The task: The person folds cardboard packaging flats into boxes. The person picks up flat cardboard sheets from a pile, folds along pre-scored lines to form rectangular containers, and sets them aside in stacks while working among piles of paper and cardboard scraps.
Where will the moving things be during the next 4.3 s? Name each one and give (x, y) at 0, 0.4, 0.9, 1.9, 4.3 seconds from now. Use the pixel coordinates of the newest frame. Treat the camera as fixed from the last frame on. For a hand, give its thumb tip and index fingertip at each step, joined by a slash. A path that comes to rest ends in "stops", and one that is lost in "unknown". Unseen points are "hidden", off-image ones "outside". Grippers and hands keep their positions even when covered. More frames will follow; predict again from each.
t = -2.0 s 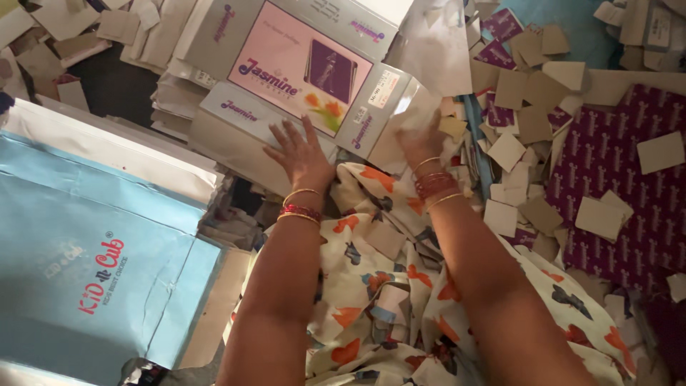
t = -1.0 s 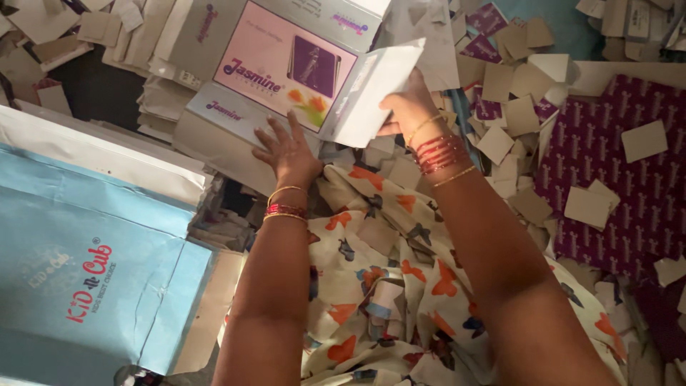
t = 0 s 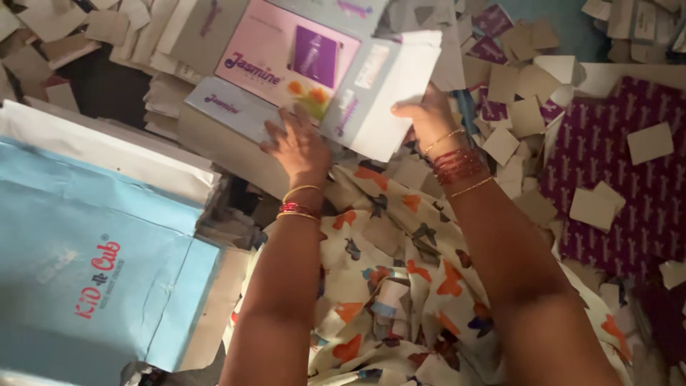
grey and pink Jasmine box flat: (292, 62) (293, 68) (292, 68) (337, 43) (337, 43)
purple Jasmine patterned box flat: (622, 177) (622, 177) (622, 177) (638, 149) outside
left hand: (314, 137)/(298, 104) (311, 140)/(291, 116) (314, 143)/(289, 114) (325, 129)/(295, 120) (364, 139)/(340, 109)
right hand: (395, 107)/(396, 87) (401, 121)/(407, 106) (420, 143)/(423, 127) (558, 168)/(571, 163) outside

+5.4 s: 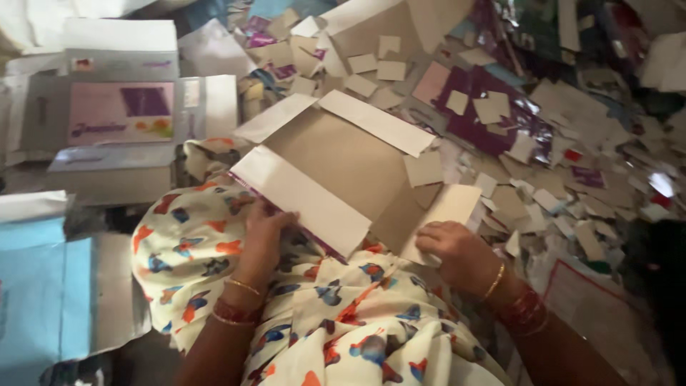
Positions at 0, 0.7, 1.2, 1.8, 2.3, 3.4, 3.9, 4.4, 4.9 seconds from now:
purple Jasmine patterned box flat: (338, 172) (355, 160) (351, 157) (346, 155) (351, 163) (371, 151) (379, 160) (368, 176) (377, 170)
left hand: (292, 214)/(291, 204) (336, 222)/(359, 210) (335, 222)/(354, 207) (331, 219)/(349, 211) (331, 216)/(341, 209) (350, 204)/(355, 197) (366, 226)/(371, 217) (308, 167)/(280, 136) (231, 170)/(235, 161)
right hand: (432, 255)/(423, 247) (415, 196)/(419, 164) (437, 173)/(446, 153) (474, 179)/(476, 157) (451, 229)/(438, 218) (480, 234)/(464, 217) (411, 210)/(395, 189) (417, 257)/(400, 242) (455, 242)/(438, 217)

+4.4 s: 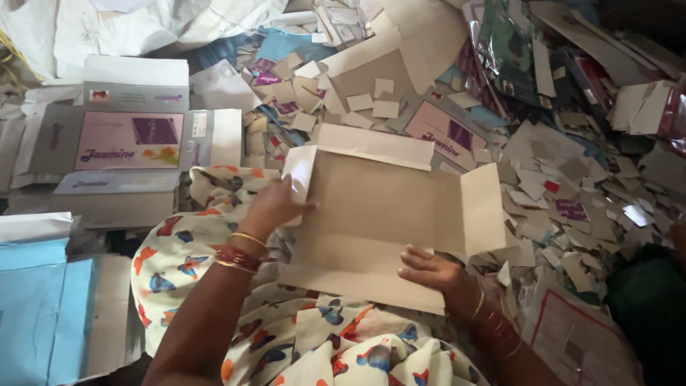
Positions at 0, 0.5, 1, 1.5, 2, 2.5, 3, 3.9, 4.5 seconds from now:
purple Jasmine patterned box flat: (373, 209) (381, 204) (372, 205) (377, 213) (372, 207) (357, 215) (351, 219) (447, 93) (334, 183)
left hand: (316, 200)/(291, 172) (243, 203)/(247, 195) (289, 232)/(299, 214) (294, 242)/(300, 225) (291, 239)/(290, 233) (278, 244)/(286, 250) (286, 245)/(288, 233) (301, 207)/(279, 172) (317, 222)/(303, 183)
right hand: (421, 288)/(404, 273) (458, 274)/(440, 249) (386, 261)/(366, 222) (364, 260)/(359, 201) (458, 195)/(472, 164) (390, 161)/(373, 126) (365, 177)/(357, 159) (411, 29)/(410, 7) (330, 253)/(317, 216)

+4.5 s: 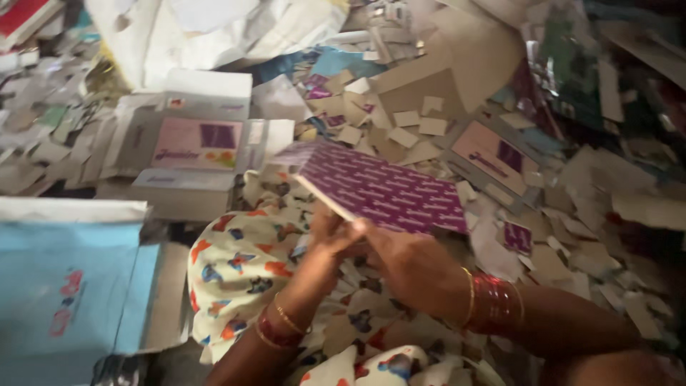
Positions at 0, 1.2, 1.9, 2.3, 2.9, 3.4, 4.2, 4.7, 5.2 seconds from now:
purple Jasmine patterned box flat: (381, 193) (398, 180) (391, 172) (391, 174) (370, 191) (364, 178) (325, 152) (329, 198) (229, 120)
left hand: (363, 228)/(349, 192) (278, 220)/(268, 191) (261, 216)/(248, 191) (268, 215)/(258, 197) (268, 166)/(247, 139) (279, 176)/(275, 166) (244, 172)/(223, 156) (256, 198)/(245, 184) (143, 151)/(62, 157)
right hand: (374, 259)/(363, 222) (506, 152)/(471, 129) (578, 201)/(553, 150) (552, 172)/(570, 150) (569, 200)/(547, 187) (538, 175)/(533, 157) (502, 187)/(495, 174) (480, 258)/(478, 238) (326, 124)/(322, 118)

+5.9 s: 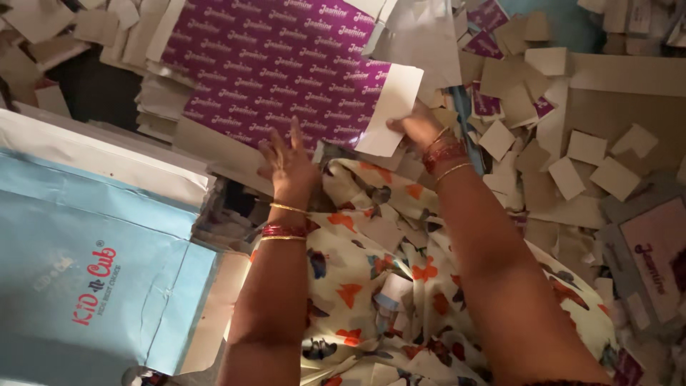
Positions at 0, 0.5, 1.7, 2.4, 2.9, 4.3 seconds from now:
plain white cardboard box flat: (616, 129) (616, 129) (616, 129) (616, 129) (621, 112) (604, 71)
left hand: (333, 167)/(294, 114) (301, 153)/(291, 116) (311, 155)/(294, 107) (303, 152)/(296, 118) (317, 152)/(292, 109) (363, 189)/(368, 172)
right hand: (388, 120)/(389, 101) (391, 126)/(387, 126) (374, 105)/(381, 64) (413, 138)/(412, 125) (595, 161)/(600, 160) (613, 140)/(632, 136)

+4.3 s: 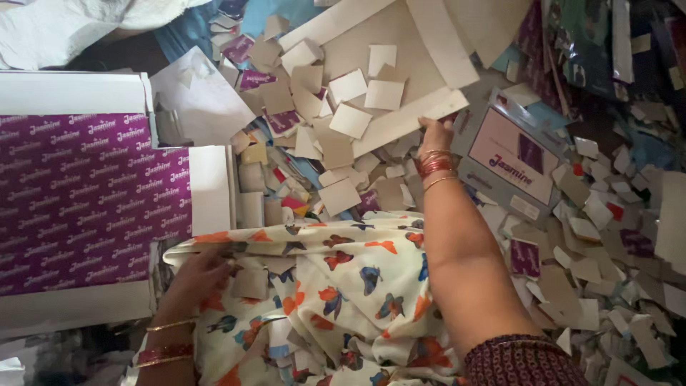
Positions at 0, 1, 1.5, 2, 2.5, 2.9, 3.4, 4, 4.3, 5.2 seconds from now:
plain white cardboard box flat: (370, 75) (329, 139) (327, 133) (406, 78) (318, 135) (289, 175) (301, 170) (306, 173) (295, 160) (170, 195)
left hand: (230, 265)/(232, 245) (231, 257)/(234, 249) (228, 259)/(231, 242) (210, 241)/(208, 224) (295, 236)/(273, 202) (294, 238)/(281, 228) (253, 224)/(256, 223) (268, 233)/(274, 217) (268, 209)/(267, 209) (253, 217)/(249, 205)
right hand: (421, 117)/(433, 108) (315, 208)/(308, 192) (311, 195)/(308, 182) (534, 88)/(549, 70) (439, 96)/(458, 66) (309, 207)/(300, 177) (318, 216)/(307, 206) (309, 236)/(302, 222) (326, 183)/(320, 189) (344, 290)/(332, 279)

